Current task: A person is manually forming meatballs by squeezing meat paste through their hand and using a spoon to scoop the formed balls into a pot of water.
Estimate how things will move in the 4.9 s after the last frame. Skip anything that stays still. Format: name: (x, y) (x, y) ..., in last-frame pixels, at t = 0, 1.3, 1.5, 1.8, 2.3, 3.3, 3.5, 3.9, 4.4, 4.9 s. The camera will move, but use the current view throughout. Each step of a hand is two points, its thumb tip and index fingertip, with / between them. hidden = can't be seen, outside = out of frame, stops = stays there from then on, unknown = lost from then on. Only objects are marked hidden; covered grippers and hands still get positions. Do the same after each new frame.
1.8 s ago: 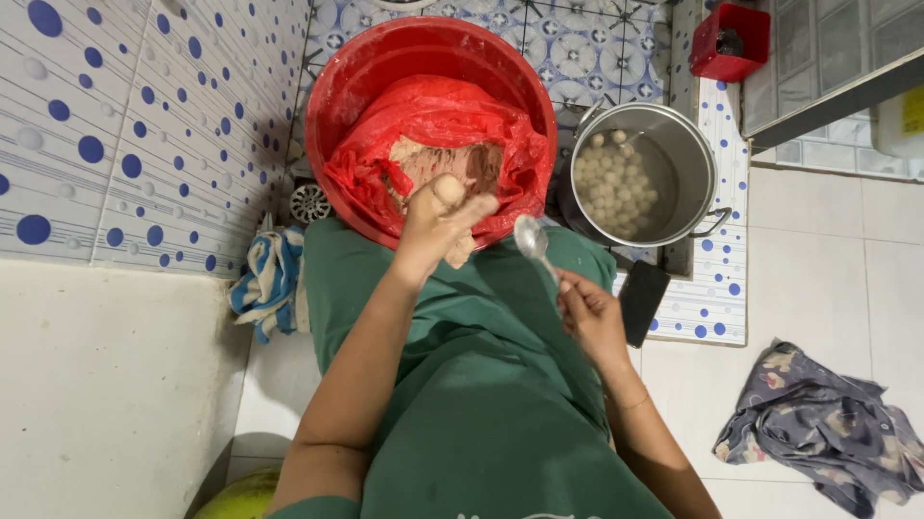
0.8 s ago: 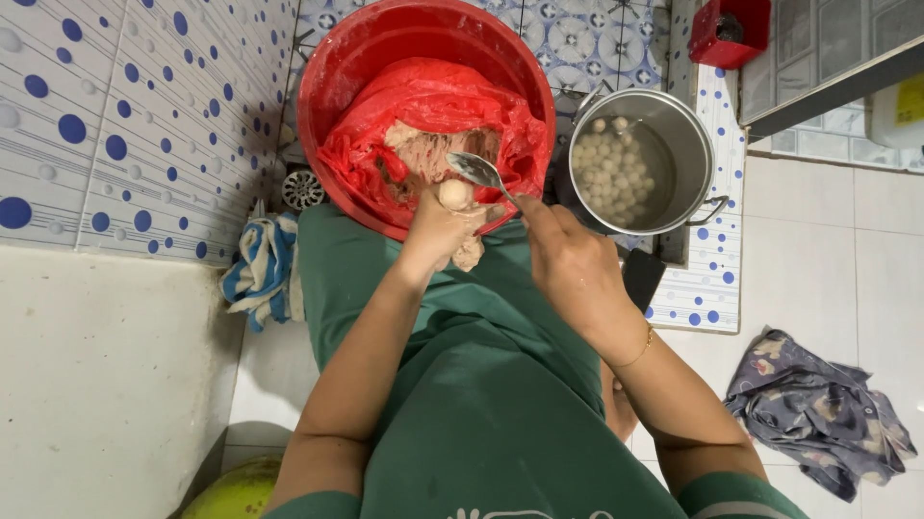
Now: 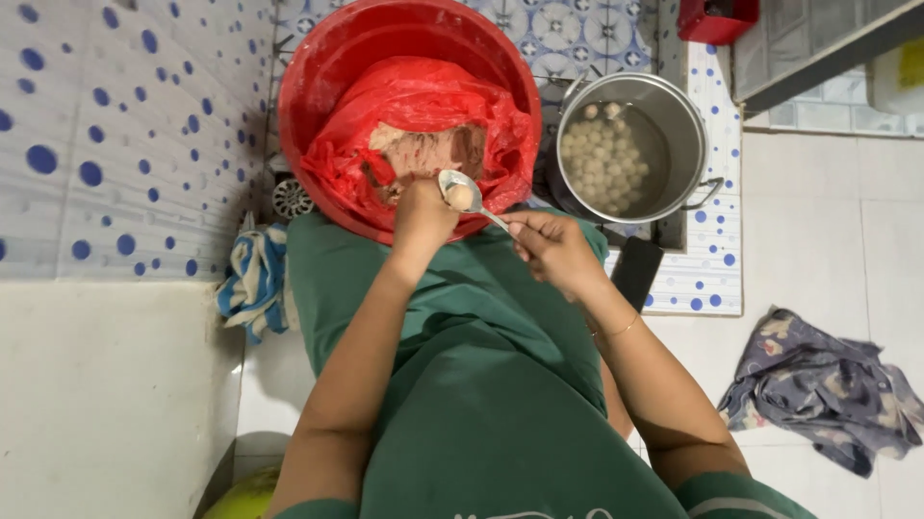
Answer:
metal spoon: (481, 209) (514, 206) (479, 234) (477, 234) (499, 218) (529, 209) stops
handful of meat paste: hidden (446, 212) (437, 206) (452, 202) (420, 174) (428, 173) (429, 177) (448, 175) (452, 185) (446, 186)
left hand: (456, 199)/(450, 202) (471, 182)/(438, 189) (435, 156)/(423, 176) (474, 180)/(459, 172) (434, 153)/(429, 152) (454, 140)/(442, 136) (450, 152)/(434, 147) (445, 134)/(454, 154) (485, 169)/(471, 162) (470, 147)/(467, 149)
right hand: (512, 225)/(500, 220) (544, 227)/(532, 218) (506, 248)/(493, 241) (503, 245)/(489, 240) (529, 243)/(516, 232) (544, 236)/(535, 222) stops

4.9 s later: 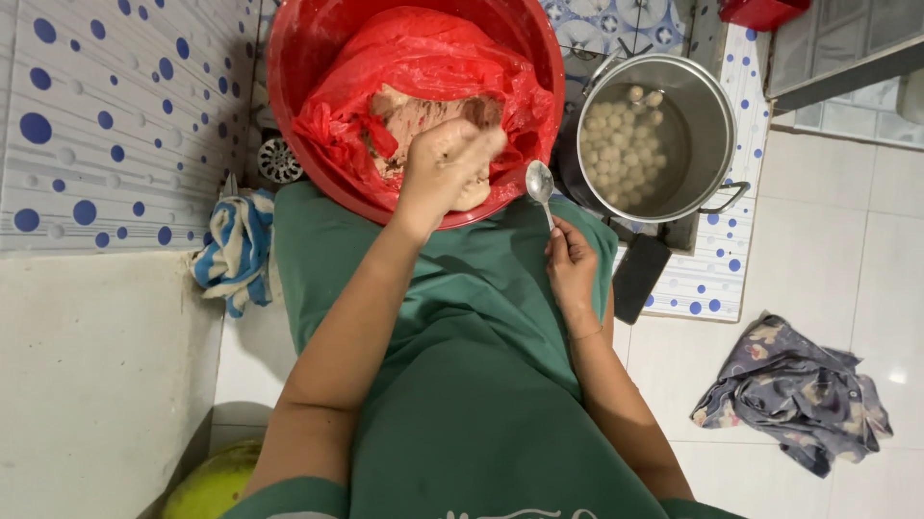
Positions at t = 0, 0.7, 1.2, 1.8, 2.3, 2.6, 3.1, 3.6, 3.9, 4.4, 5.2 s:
metal spoon: (546, 202) (545, 203) (555, 173) (496, 157) (482, 182) (493, 185) (632, 176) (638, 176) (588, 162) (488, 223) (498, 224)
handful of meat paste: (465, 176) (465, 184) (461, 196) (462, 209) (452, 204) (447, 201) (441, 198) (443, 199) (448, 194) (460, 185) (411, 177)
pale meatball: (456, 137) (459, 139) (457, 154) (454, 157) (462, 169) (474, 172) (620, 165) hidden hidden hidden hidden
left hand: (498, 134)/(493, 136) (506, 154)/(462, 160) (506, 166)/(492, 139) (513, 170)/(473, 180) (468, 178)/(463, 180) (462, 169)/(459, 174) (451, 172)/(444, 181) (451, 168)/(443, 178) (476, 154)/(441, 168) (474, 186)/(477, 158) (415, 135)/(412, 137)
right hand: (558, 232)/(548, 219) (558, 231)/(550, 219) (579, 211)/(569, 193) (532, 199)/(515, 180) (512, 213)/(496, 200) (527, 210)/(516, 199) (647, 189)/(641, 184) (653, 188)/(647, 182) (604, 193)/(595, 185) (513, 234)/(500, 227) (520, 246)/(509, 239)

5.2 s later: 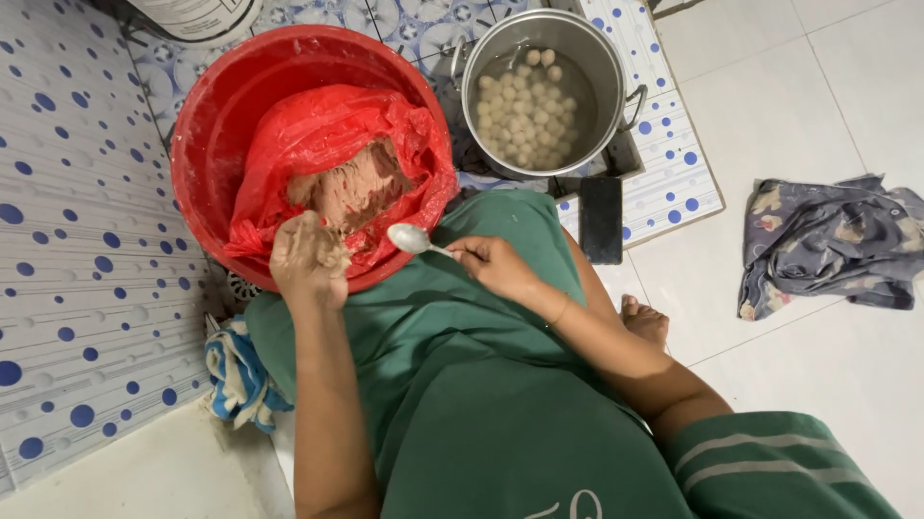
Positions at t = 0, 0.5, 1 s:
handful of meat paste: (323, 251) (349, 246) (369, 248)
left hand: (306, 215)/(305, 218) (367, 223)/(348, 228) (382, 218)/(378, 218)

